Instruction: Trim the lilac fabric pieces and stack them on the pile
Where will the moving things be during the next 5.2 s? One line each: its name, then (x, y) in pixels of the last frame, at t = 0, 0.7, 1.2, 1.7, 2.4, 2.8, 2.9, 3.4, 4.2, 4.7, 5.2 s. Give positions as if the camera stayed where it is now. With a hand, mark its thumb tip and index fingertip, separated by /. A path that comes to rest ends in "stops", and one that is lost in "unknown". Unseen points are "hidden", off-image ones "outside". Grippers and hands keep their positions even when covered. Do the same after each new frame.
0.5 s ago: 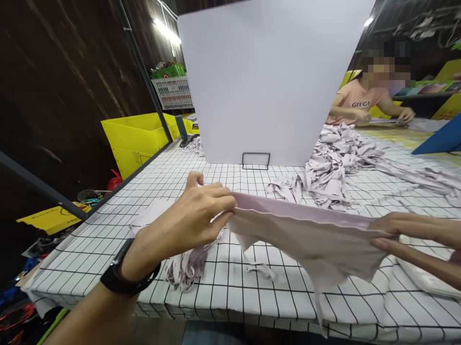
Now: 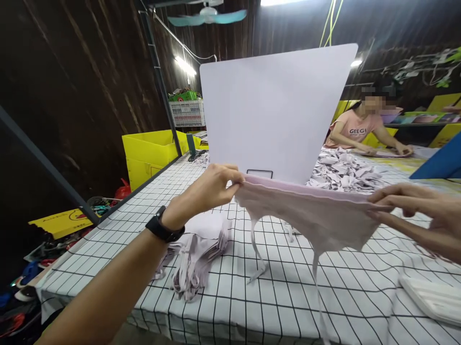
lilac fabric bra with straps: (306, 213) (316, 199) (343, 214) (320, 331) (293, 272) (284, 270) (281, 271) (281, 273) (281, 271) (280, 271) (292, 276)
left hand: (239, 185)/(247, 191) (244, 162)/(248, 154) unknown
right hand: (369, 213)/(361, 212) (407, 188)/(404, 186) outside (387, 294)/(380, 290) (303, 222)/(295, 216) (368, 297)/(367, 312) (365, 343)/outside outside outside outside outside

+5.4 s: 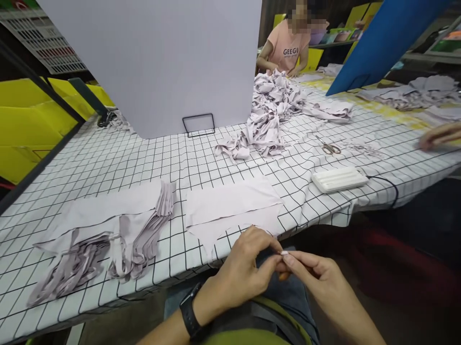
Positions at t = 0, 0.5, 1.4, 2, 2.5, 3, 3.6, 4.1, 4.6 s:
lilac fabric bra with straps: (233, 211) (234, 209) (234, 202) (233, 203) (233, 206) (230, 204) (232, 211) (233, 211) (227, 218)
orange thread snips: (283, 275) (277, 252) (268, 222) (266, 217) hidden hidden hidden hidden hidden
left hand: (281, 257)/(286, 261) (265, 245)/(264, 250) (250, 205)/(254, 211) (252, 206)/(253, 213) (251, 211)/(253, 218) (202, 212)/(210, 208) (220, 237)/(221, 224) (221, 238)/(221, 225) (217, 237)/(221, 228)
right hand: (283, 255)/(272, 261) (265, 248)/(259, 254) (260, 204)/(263, 219) (258, 199)/(262, 213) (251, 198)/(263, 216) unknown

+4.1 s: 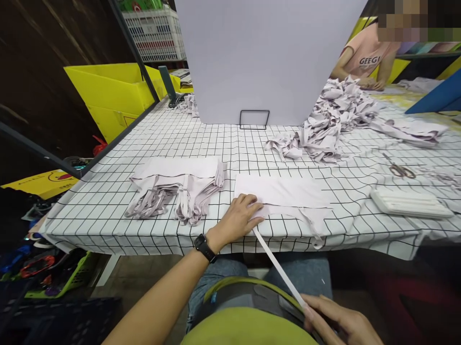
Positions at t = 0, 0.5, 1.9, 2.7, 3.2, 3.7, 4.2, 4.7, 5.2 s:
orange thread snips: hidden hidden (276, 234) (277, 222) (277, 215) (275, 212) (279, 213) (278, 213) hidden
left hand: (263, 220)/(264, 209) (263, 216)/(267, 210) (269, 226)/(281, 221) (267, 214)/(268, 217) (261, 199)/(263, 204) (262, 203)/(263, 208) (258, 206)/(263, 210) (258, 203)/(262, 210) (246, 200)/(256, 196)

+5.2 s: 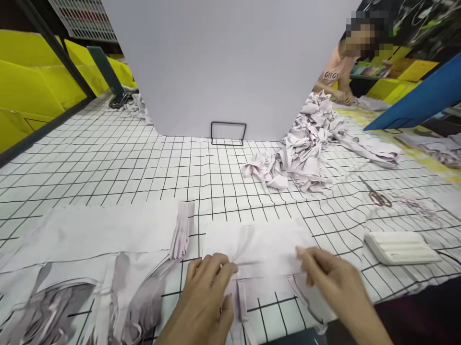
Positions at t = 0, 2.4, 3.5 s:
lilac fabric bra with straps: (263, 264) (106, 256) (106, 256)
lilac fabric bra with straps: (267, 172) (267, 172) (272, 242)
left hand: (224, 281)/(239, 270) (37, 208)/(46, 192) (234, 233)/(232, 237)
right hand: (292, 246)/(297, 266) (213, 197)/(210, 201) (325, 263)/(317, 262)

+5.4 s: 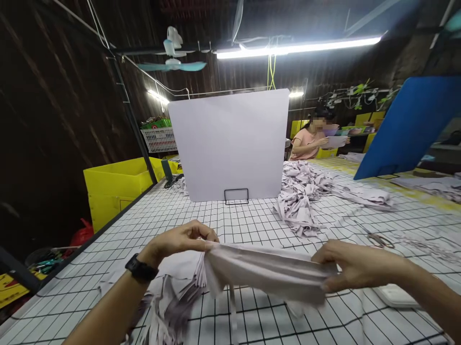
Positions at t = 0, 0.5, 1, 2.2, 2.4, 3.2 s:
lilac fabric bra with straps: (270, 271) (268, 268) (272, 273) (270, 285) (273, 288) (252, 302)
left hand: (216, 249)/(212, 257) (225, 245)/(221, 249) (233, 237)/(223, 240) (221, 266)/(226, 266) (229, 251)/(235, 251) (260, 204)/(254, 194)
right hand: (321, 282)/(327, 268) (308, 271)/(318, 288) (304, 248)/(314, 262) (316, 301)/(321, 313) (301, 290)/(299, 288) (253, 221)/(270, 231)

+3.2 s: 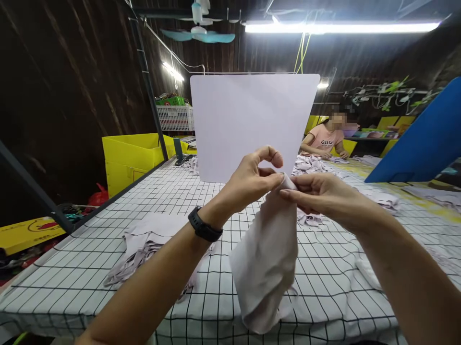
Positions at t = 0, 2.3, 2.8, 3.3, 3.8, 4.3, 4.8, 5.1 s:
lilac fabric bra with straps: (267, 254) (290, 214) (247, 218) (291, 285) (273, 256) (263, 259) (264, 255) (264, 255)
orange thread snips: hidden hidden hidden hidden hidden (339, 332) outside outside
left hand: (283, 179)/(279, 169) (224, 181)/(223, 183) (221, 187)/(218, 183) (235, 236)/(238, 242) (274, 247)/(278, 238) (317, 283)/(309, 257) (321, 291)/(309, 256) (320, 290)/(309, 255)
right hand: (277, 190)/(288, 204) (384, 210)/(396, 193) unknown

